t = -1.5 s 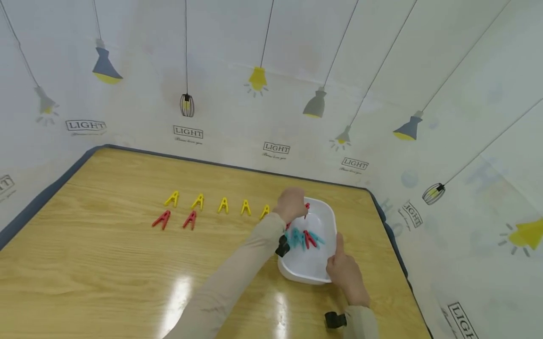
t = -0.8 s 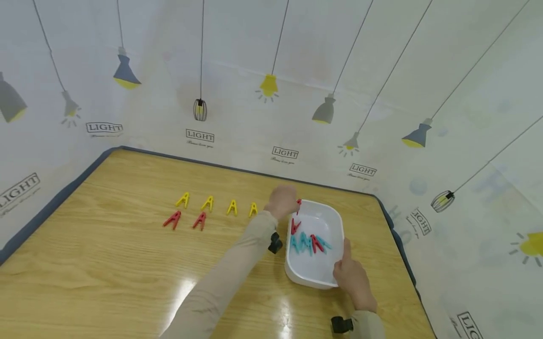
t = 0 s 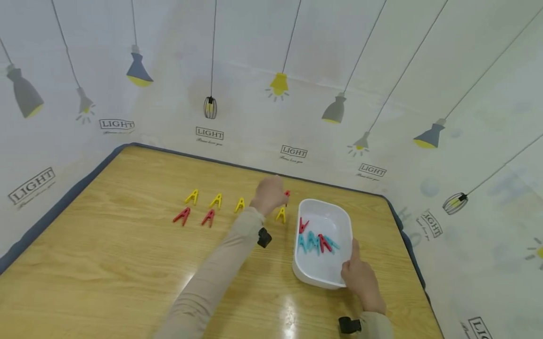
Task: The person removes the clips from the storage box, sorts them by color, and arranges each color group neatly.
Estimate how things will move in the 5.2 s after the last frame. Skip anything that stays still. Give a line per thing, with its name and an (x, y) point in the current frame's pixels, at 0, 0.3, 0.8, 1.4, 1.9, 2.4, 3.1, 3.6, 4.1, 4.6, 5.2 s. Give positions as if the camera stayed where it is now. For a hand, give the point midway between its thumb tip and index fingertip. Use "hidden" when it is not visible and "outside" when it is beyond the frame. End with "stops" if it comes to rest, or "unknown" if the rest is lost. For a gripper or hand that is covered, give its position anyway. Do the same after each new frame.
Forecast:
red plastic clip: (287, 196) (274, 197) (259, 201) (242, 209) (237, 218) stops
left hand: (282, 197) (270, 197) (256, 202) (239, 207) (236, 212) (235, 215) (252, 208) (278, 205) (301, 207) (317, 213) (326, 229)

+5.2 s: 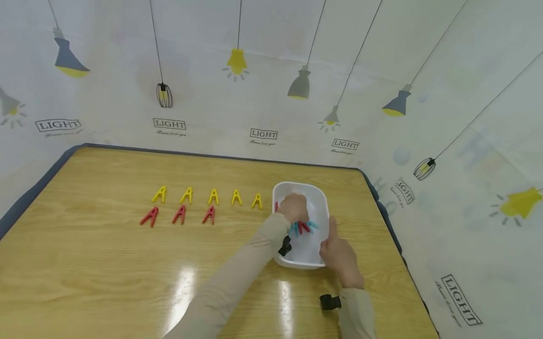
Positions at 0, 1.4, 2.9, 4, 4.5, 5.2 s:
red plastic clip: (303, 227) hidden (291, 197) (245, 199) (231, 205) (235, 216)
left hand: (302, 212) (304, 209) (285, 194) (240, 197) (225, 202) (231, 212)

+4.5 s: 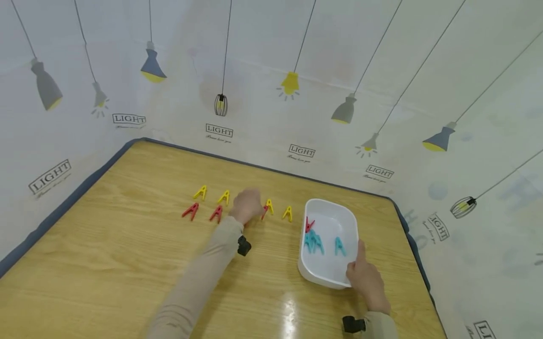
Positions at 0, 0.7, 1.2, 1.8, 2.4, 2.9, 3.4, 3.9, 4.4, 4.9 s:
red plastic clip: (265, 212) (266, 223) stops
left hand: (261, 208) (265, 218) (266, 220) (273, 210) (296, 208) (318, 209) (332, 214) (325, 214) stops

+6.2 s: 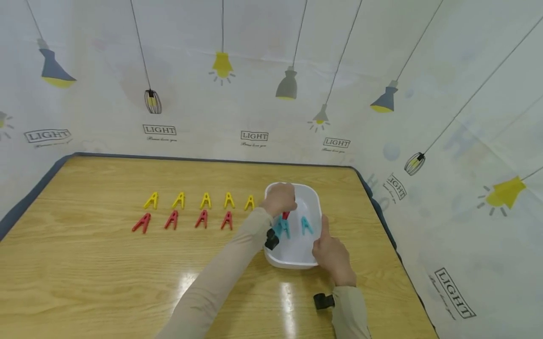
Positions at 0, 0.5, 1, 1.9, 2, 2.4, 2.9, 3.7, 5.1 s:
red plastic clip: (286, 214) (290, 207) (278, 200) (254, 195) (252, 195) (242, 197) (239, 208) (247, 216) (248, 222)
left hand: (290, 203) (288, 201) (276, 194) (249, 192) (247, 192) (237, 194) (238, 205) (244, 222) (244, 220)

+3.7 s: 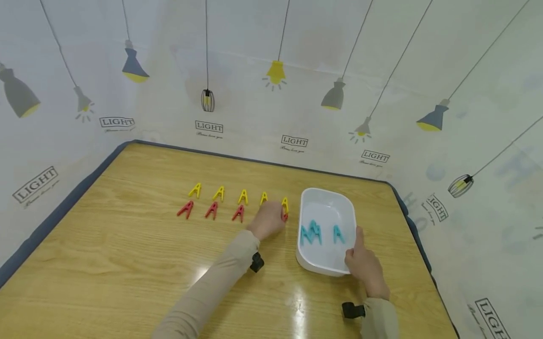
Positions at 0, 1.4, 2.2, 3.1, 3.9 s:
left hand: (280, 222) (280, 220) (280, 217) (326, 206) (335, 225)

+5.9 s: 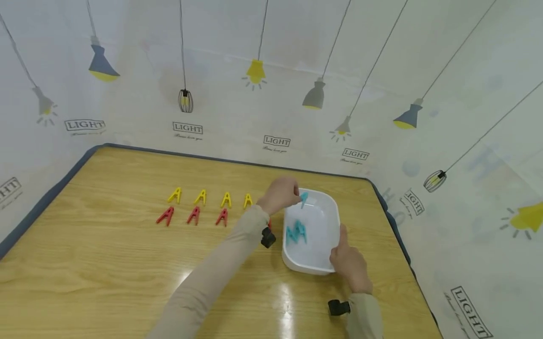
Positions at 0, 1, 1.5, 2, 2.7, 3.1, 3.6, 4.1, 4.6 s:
turquoise plastic clip: (304, 199) (254, 199) (243, 200) (226, 203) (193, 208) (168, 216) (159, 231) (158, 234) hidden
left hand: (298, 198) (254, 200) (243, 201) (225, 203) (193, 208) (170, 217) (161, 230) (158, 232) (197, 208)

